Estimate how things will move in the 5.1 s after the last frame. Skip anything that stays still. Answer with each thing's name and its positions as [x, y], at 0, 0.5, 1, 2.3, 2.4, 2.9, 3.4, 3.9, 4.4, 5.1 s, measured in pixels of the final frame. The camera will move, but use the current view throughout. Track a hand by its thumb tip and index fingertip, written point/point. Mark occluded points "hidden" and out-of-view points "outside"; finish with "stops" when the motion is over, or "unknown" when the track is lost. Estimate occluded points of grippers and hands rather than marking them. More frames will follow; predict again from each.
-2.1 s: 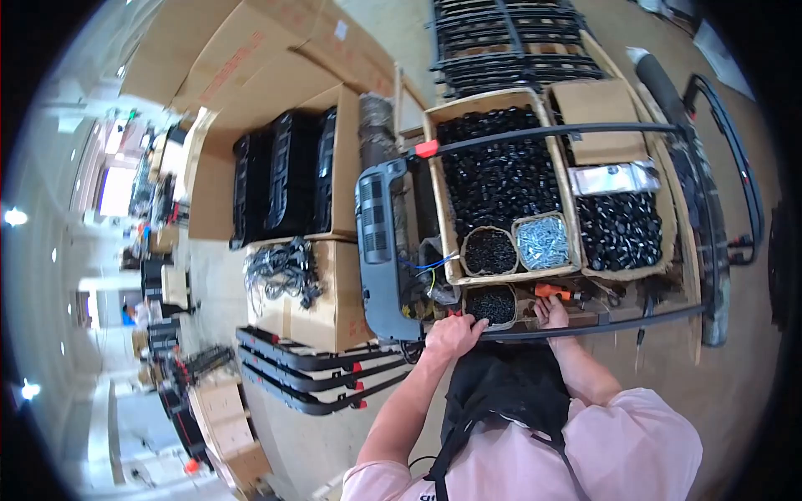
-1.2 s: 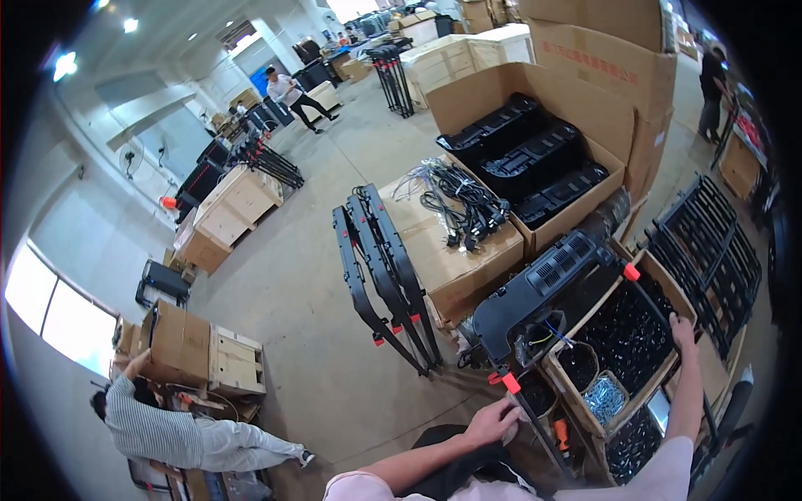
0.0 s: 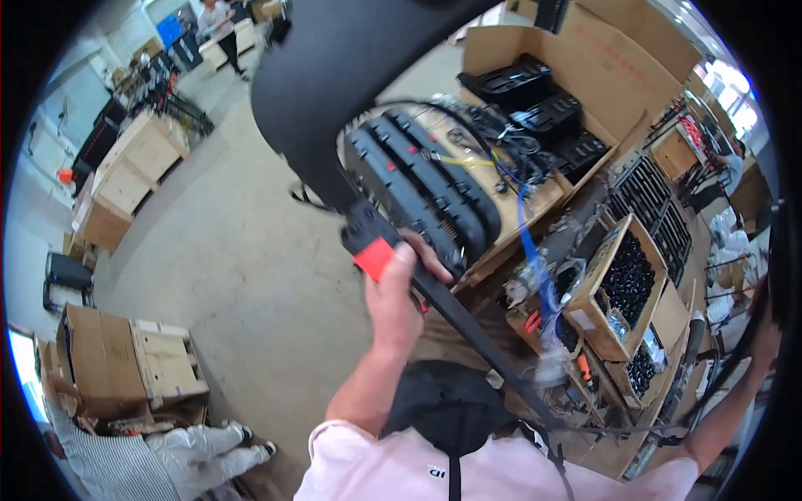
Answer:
black tube frame with plastic console housing: [338, 81] [374, 246] [363, 240] [356, 239] stops
left hand: [404, 250]/[418, 242] [314, 235]/[311, 229] [321, 215]/[321, 206] [376, 296]/[375, 298] [388, 304]/[387, 307] [374, 356]/[374, 360] [446, 349]/[439, 348] [488, 348]/[482, 345] [501, 346]/[494, 347] [498, 398]/[491, 397]

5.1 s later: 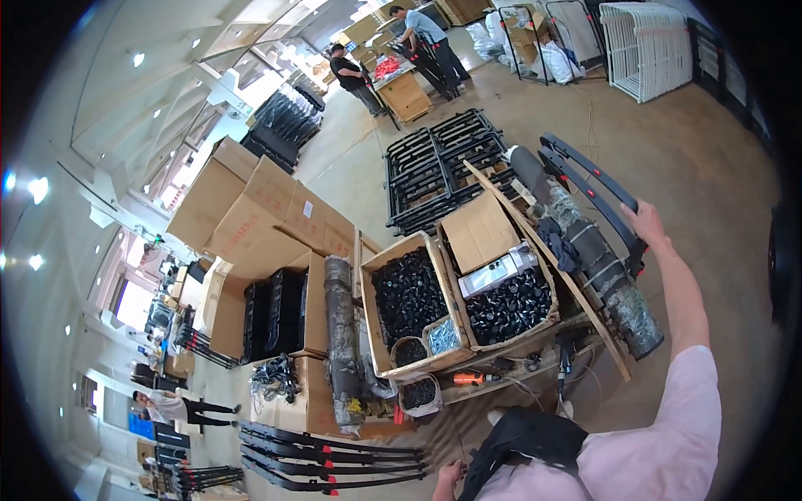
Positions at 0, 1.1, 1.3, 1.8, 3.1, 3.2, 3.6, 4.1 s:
bare black tube frame with red clips: [599, 179] [682, 292] [665, 301] [666, 316] [403, 333] [395, 336] [417, 340] [460, 330]
left hand: [460, 459]/[461, 460] [670, 325]/[667, 328] [665, 342]/[660, 343] [656, 367]/[651, 361] [343, 397]/[352, 397] [341, 398]/[348, 400] [346, 400]/[343, 399] [340, 406]/[334, 403]
right hand: [624, 207]/[633, 209] [666, 355]/[669, 359] [672, 384]/[660, 388] [658, 364]/[642, 366] [627, 332]/[621, 343] [585, 332]/[581, 340] [562, 331]/[561, 336] [552, 376]/[555, 376]

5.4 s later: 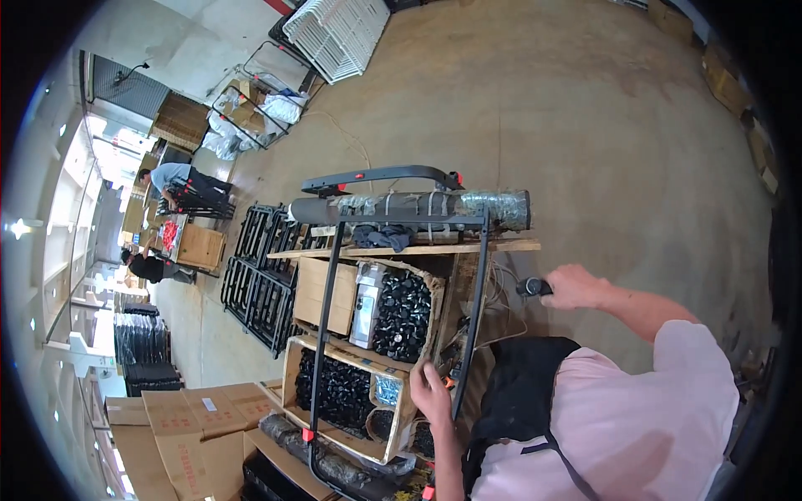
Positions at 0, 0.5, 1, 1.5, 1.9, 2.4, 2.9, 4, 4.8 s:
black pneumatic drill: [536, 288] [485, 202] [478, 200] [475, 206] [477, 204] [326, 194] [294, 203] [301, 217] [310, 342]
left hand: [431, 364]/[429, 358] [468, 182]/[478, 177] [473, 191]/[478, 184] [477, 192]/[480, 183] [480, 186]/[485, 180] [326, 187]/[335, 182] [296, 198]/[303, 194] [398, 281]/[405, 278] [368, 420]/[377, 408]
right hand: [548, 300]/[553, 291] [498, 219]/[515, 222] [496, 221]/[512, 224] [501, 224]/[507, 222] [500, 222]/[509, 220] [351, 208]/[365, 205] [318, 208]/[327, 205] [329, 213]/[332, 211] [332, 331]/[328, 307]

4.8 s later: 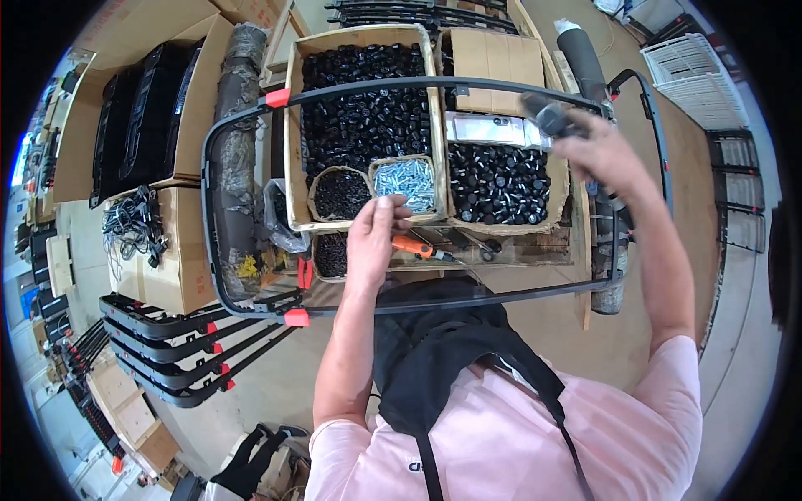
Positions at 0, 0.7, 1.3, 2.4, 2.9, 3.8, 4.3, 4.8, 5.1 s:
black pneumatic drill: [551, 119] [285, 180] [291, 162] [284, 145] [287, 148] [304, 154] [305, 148] [307, 142] [308, 137]
left hand: [383, 197]/[402, 199] [283, 170]/[289, 182] [291, 156]/[295, 168] [291, 136]/[283, 149] [294, 142]/[280, 156] [312, 148]/[293, 159] [315, 143]/[294, 152] [319, 138]/[296, 146] [318, 134]/[295, 141]
right hand: [557, 146]/[557, 118] [306, 212]/[301, 173] [307, 197]/[310, 166] [304, 187]/[302, 157] [305, 193]/[301, 166] [324, 198]/[328, 161] [325, 193]/[330, 154] [327, 187]/[330, 144] [326, 182]/[328, 142]

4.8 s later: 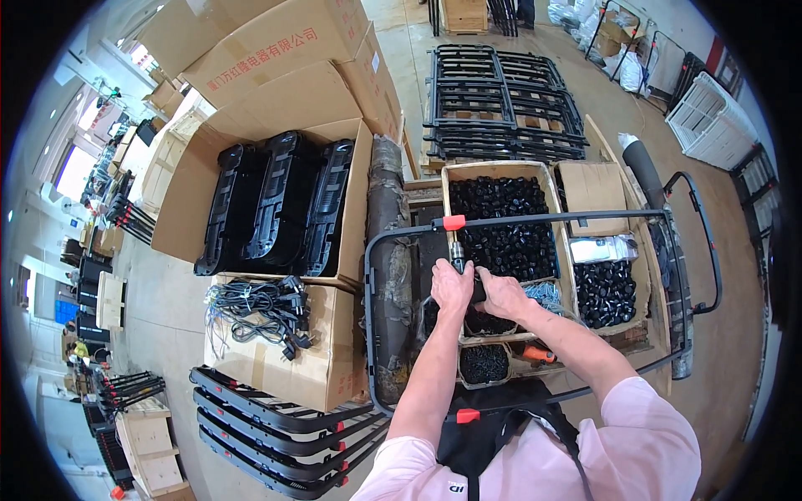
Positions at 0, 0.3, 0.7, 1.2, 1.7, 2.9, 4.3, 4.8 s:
black pneumatic drill: [460, 266] [460, 261] [468, 266] [468, 267] [478, 307] [452, 446] [461, 426] [460, 424]
left hand: [471, 263]/[447, 268] [469, 259]/[445, 264] [475, 257]/[451, 258] [475, 261]/[453, 262] [486, 299]/[460, 301] [455, 443]/[452, 444] [466, 422]/[457, 419] [465, 416]/[456, 414]
right hand: [479, 306]/[481, 269] [478, 302]/[479, 267] [480, 298]/[473, 270] [481, 302]/[475, 275] [493, 344]/[490, 314] [471, 471]/[466, 449] [475, 454]/[473, 428] [474, 450]/[470, 429]

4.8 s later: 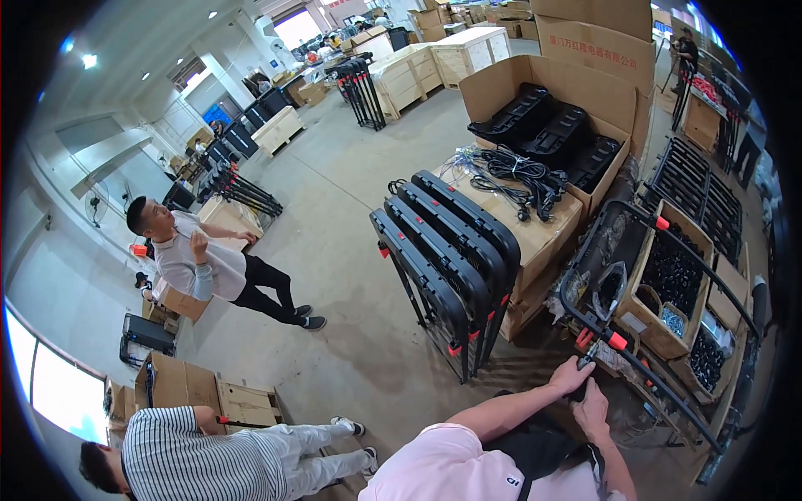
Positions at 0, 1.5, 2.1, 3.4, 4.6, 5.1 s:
black pneumatic drill: [583, 371] [581, 383] [585, 378] [589, 378] [664, 455] [680, 433]
left hand: [594, 364]/[579, 367] [590, 383]/[576, 388] [593, 380]/[579, 385] [596, 380]/[581, 383] [636, 410]/[629, 414] [693, 370]/[692, 369]
right hand: [575, 403]/[589, 379] [566, 421]/[584, 401] [572, 418]/[593, 395] [573, 418]/[588, 402] [650, 465]/[658, 465] [671, 437]/[682, 437]

